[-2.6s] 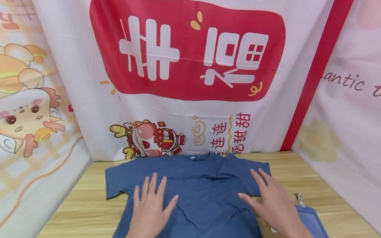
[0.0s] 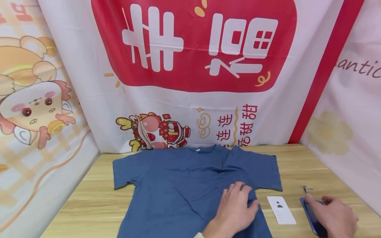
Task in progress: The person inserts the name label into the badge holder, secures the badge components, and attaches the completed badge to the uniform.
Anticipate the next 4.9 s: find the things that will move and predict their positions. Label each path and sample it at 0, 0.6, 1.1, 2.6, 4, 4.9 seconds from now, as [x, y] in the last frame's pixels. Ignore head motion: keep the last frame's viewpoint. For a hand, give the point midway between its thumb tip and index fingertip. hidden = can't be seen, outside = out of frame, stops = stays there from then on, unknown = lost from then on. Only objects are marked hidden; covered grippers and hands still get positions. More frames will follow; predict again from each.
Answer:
blue badge holder: [314, 215] [312, 215] [312, 215] [290, 201] [250, 196] [211, 194]
metal badge clip with clear strap: [308, 191] [307, 191] [306, 191] [290, 180] [252, 175] [210, 173]
left hand: [253, 195] [271, 196] [286, 200] [279, 191] [240, 189] [201, 183]
right hand: [312, 197] [311, 205] [310, 204] [290, 185] [254, 180] [214, 175]

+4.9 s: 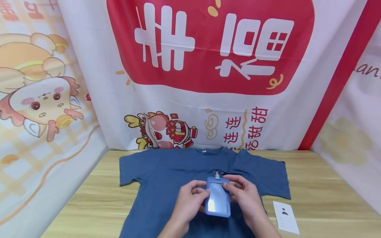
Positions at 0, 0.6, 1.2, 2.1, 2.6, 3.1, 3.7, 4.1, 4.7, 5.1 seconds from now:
blue badge holder: [218, 198] [210, 197] [207, 201] [204, 210] [203, 211] [204, 213] [205, 214] [205, 214] [206, 207] [204, 207]
metal badge clip with clear strap: [217, 175] [210, 174] [207, 176] [199, 181] [198, 181] [199, 182] [199, 183] [199, 183] [202, 179] [201, 179]
left hand: [207, 185] [199, 182] [197, 180] [193, 177] [193, 175] [195, 177] [195, 177] [196, 176] [198, 172] [197, 171]
right hand: [221, 178] [213, 178] [210, 181] [204, 190] [203, 191] [201, 190] [198, 189] [200, 189] [200, 185] [199, 186]

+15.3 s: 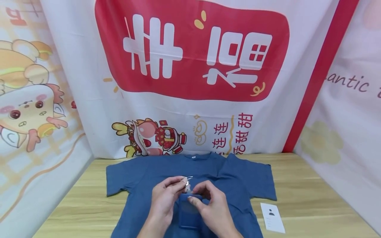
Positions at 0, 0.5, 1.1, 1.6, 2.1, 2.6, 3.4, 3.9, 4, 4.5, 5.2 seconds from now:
blue badge holder: [190, 212] [189, 212] [190, 212] [198, 201] [200, 198] [201, 197] [203, 192] [203, 189] [202, 189] [198, 188] [198, 186]
metal badge clip with clear strap: [188, 185] [186, 185] [184, 184] [187, 204] [190, 223] [188, 221] stops
left hand: [183, 176] [181, 176] [181, 178] [186, 192] [186, 206] [184, 203] [190, 190] [191, 187] [188, 186] [183, 182] [183, 179]
right hand: [188, 193] [189, 195] [190, 193] [201, 182] [206, 179] [207, 178] [211, 176] [213, 177] [212, 179] [208, 181] [211, 178]

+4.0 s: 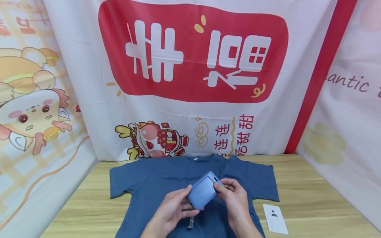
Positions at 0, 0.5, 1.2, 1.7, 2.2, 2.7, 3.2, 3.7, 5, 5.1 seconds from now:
left hand: [191, 187] [185, 183] [185, 180] [187, 184] [184, 185] [185, 185] [185, 186] [185, 186] [183, 184] [182, 183]

